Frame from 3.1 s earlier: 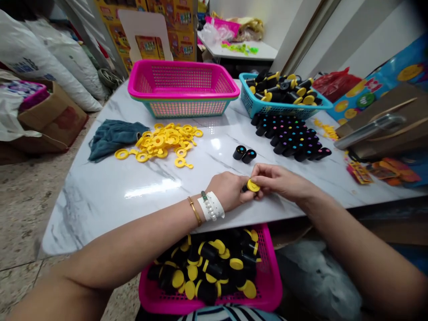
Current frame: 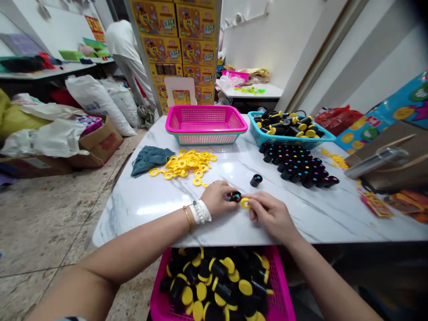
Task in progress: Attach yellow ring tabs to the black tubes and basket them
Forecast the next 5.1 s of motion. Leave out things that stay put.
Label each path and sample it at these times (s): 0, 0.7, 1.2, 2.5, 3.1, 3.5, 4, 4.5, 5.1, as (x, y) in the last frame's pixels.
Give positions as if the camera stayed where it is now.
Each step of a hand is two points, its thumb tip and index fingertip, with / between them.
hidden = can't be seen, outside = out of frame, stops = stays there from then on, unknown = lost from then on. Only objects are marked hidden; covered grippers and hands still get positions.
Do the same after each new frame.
black tube: (235, 197) (234, 198) (236, 202) (241, 217) hidden hidden hidden hidden hidden
yellow ring tab: (245, 202) (239, 196) (240, 198) (247, 213) hidden hidden hidden hidden hidden
black tube: (256, 180) (256, 180) (256, 180) (256, 180) (256, 180) (256, 179) (240, 192) (241, 191) (244, 191)
yellow ring tab: hidden hidden hidden hidden (228, 199) (271, 198) (248, 191) stops
left hand: (237, 205)/(239, 195) (241, 207)/(239, 198) (242, 194)/(238, 199) (227, 212)/(230, 192) (227, 203)/(226, 195) (261, 190)/(259, 171) (251, 201)/(246, 195) (255, 195)/(249, 198) (250, 198)/(254, 195)
right hand: (249, 205)/(241, 203) (236, 191)/(243, 195) (237, 192)/(240, 196) (243, 223)/(243, 211) (253, 204)/(251, 197) (270, 195)/(271, 195) (249, 186)/(248, 186) (248, 187)/(252, 191) (252, 186)/(255, 187)

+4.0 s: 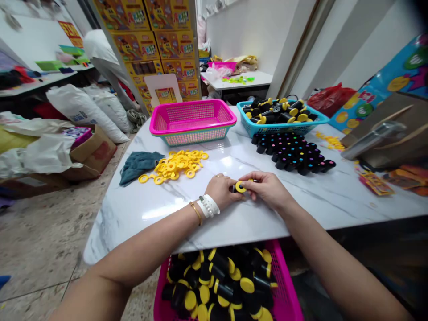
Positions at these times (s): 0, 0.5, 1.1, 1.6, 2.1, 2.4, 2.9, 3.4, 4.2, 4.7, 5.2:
black tube: (234, 188) (234, 187) (237, 186) (236, 187) (241, 192) (239, 190) (236, 187) (236, 185) (241, 227) hidden hidden
yellow ring tab: (241, 186) (240, 185) (242, 185) (241, 185) (243, 188) (244, 184) (242, 186) (241, 184) (251, 223) hidden hidden
left hand: (246, 196)/(241, 190) (248, 190)/(243, 193) (244, 193)/(248, 190) (246, 191)/(247, 193) (247, 182)/(241, 187) (244, 183)/(242, 187) (245, 192)/(243, 184) (244, 192)/(244, 186) (235, 208)/(239, 203) (224, 182)/(229, 181) (274, 183)/(267, 166)
right hand: (241, 182)/(241, 182) (240, 182)/(245, 185) (244, 181)/(248, 181) (244, 182)/(247, 182) (242, 184)/(242, 185) (240, 188)/(243, 182) (247, 188)/(245, 182) (243, 182)/(240, 180) (244, 236)/(239, 220) (241, 263)/(230, 245) (343, 147)/(337, 150)

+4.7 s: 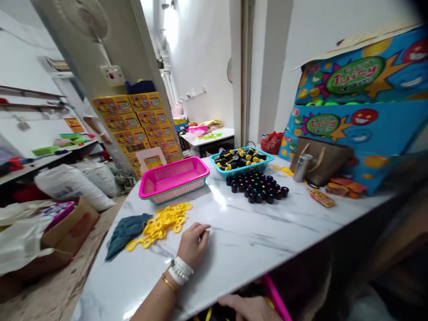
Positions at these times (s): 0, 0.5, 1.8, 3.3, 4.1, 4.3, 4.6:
bunch of black tubes: hidden hidden (275, 200) (224, 212) (223, 217) stops
black tube: hidden hidden hidden hidden (212, 220) (206, 242) (175, 267)
left hand: (208, 229)/(213, 227) (251, 219)/(242, 205) (288, 214)/(269, 192) (233, 222)/(222, 201) (216, 227)/(214, 220) (209, 251)/(206, 242) (180, 273)/(177, 264)
right hand: (238, 320)/(224, 300) (287, 178)/(287, 180) (276, 192)/(274, 191) (225, 201)/(226, 199) unknown

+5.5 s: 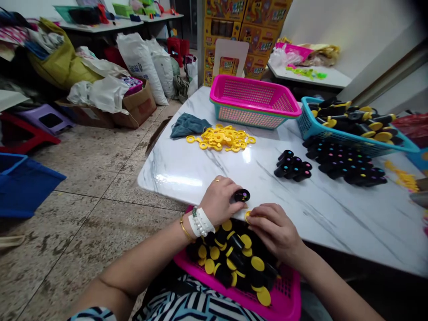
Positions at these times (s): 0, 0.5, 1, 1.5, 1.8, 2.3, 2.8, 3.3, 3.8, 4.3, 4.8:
black tube: (241, 195) (239, 196) (237, 195) (240, 198) (243, 198) (242, 197) (243, 199) (243, 198) (244, 199) (235, 253) hidden
yellow ring tab: (248, 216) (246, 195) (245, 195) (247, 197) (249, 196) (248, 194) (249, 195) (249, 195) (250, 196) (247, 248) hidden
left hand: (246, 205)/(243, 194) (246, 205)/(244, 197) (250, 205)/(246, 202) (252, 205)/(246, 198) (254, 194)/(251, 203) (254, 207)/(253, 192) (252, 202)/(250, 194) (252, 204)/(249, 199) (250, 204)/(246, 199) (224, 154)/(222, 145) (224, 149)/(224, 145)
right hand: (256, 225)/(247, 220) (245, 190)/(248, 193) (244, 190)/(246, 193) (248, 190)/(248, 192) (251, 189)/(249, 193) (252, 191)/(251, 193) (254, 193)/(252, 191) (261, 192)/(251, 190) (247, 195)/(245, 190) (251, 269)/(242, 243) (269, 215)/(264, 210)

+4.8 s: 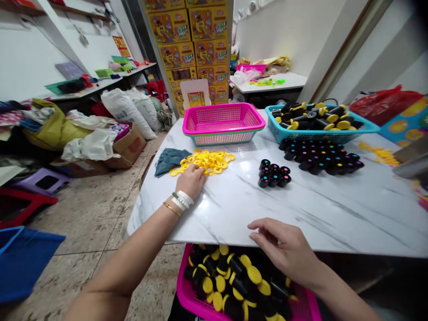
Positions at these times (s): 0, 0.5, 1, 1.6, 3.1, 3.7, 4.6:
black tube: hidden hidden hidden (249, 209) (249, 213) (249, 212) (258, 269)
yellow ring tab: hidden (234, 199) (286, 209) (259, 213) (253, 208) (252, 208) (257, 264)
yellow ring tab: hidden hidden (205, 205) (205, 205) (205, 205) (205, 205) (216, 215)
left hand: (205, 176)/(205, 172) (232, 197)/(232, 194) (268, 199)/(257, 182) (248, 215)/(250, 207) (255, 215)/(251, 208) (255, 216)/(251, 211) (211, 218)/(212, 212)
right hand: (255, 237)/(250, 232) (264, 213)/(258, 210) (281, 210)/(278, 203) (260, 210)/(252, 201) (263, 201)/(258, 201) (251, 204)/(251, 205) (260, 279)/(258, 257)

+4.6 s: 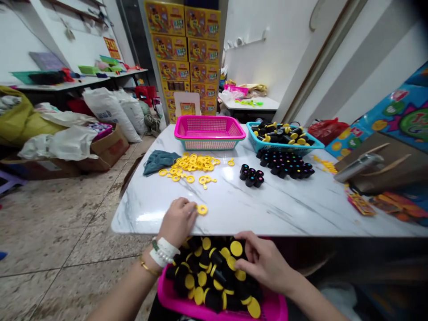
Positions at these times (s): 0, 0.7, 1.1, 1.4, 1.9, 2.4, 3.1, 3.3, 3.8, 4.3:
black tube: hidden hidden (249, 184) (227, 199) (230, 204) (225, 202) (229, 204) stops
yellow ring tab: (202, 210) (238, 216) (244, 213) (244, 215) (233, 204) (231, 200) (234, 202) (234, 201) (234, 203) (235, 198)
left hand: (198, 211)/(199, 207) (258, 187)/(246, 181) (249, 189)/(243, 186) (231, 205)/(228, 198) (233, 207)/(229, 207) (234, 205)/(235, 208) (232, 209)/(238, 209) (233, 209)/(239, 209) (236, 207)/(235, 202) (233, 198)/(232, 207)
right hand: (238, 260)/(237, 242) (236, 227)/(241, 227) (243, 218)/(242, 208) (246, 216)/(246, 214) (231, 200)/(238, 200) (231, 196)/(237, 199) (232, 194)/(239, 198) (231, 194)/(238, 198) (232, 196)/(236, 201) (232, 202)/(233, 201)

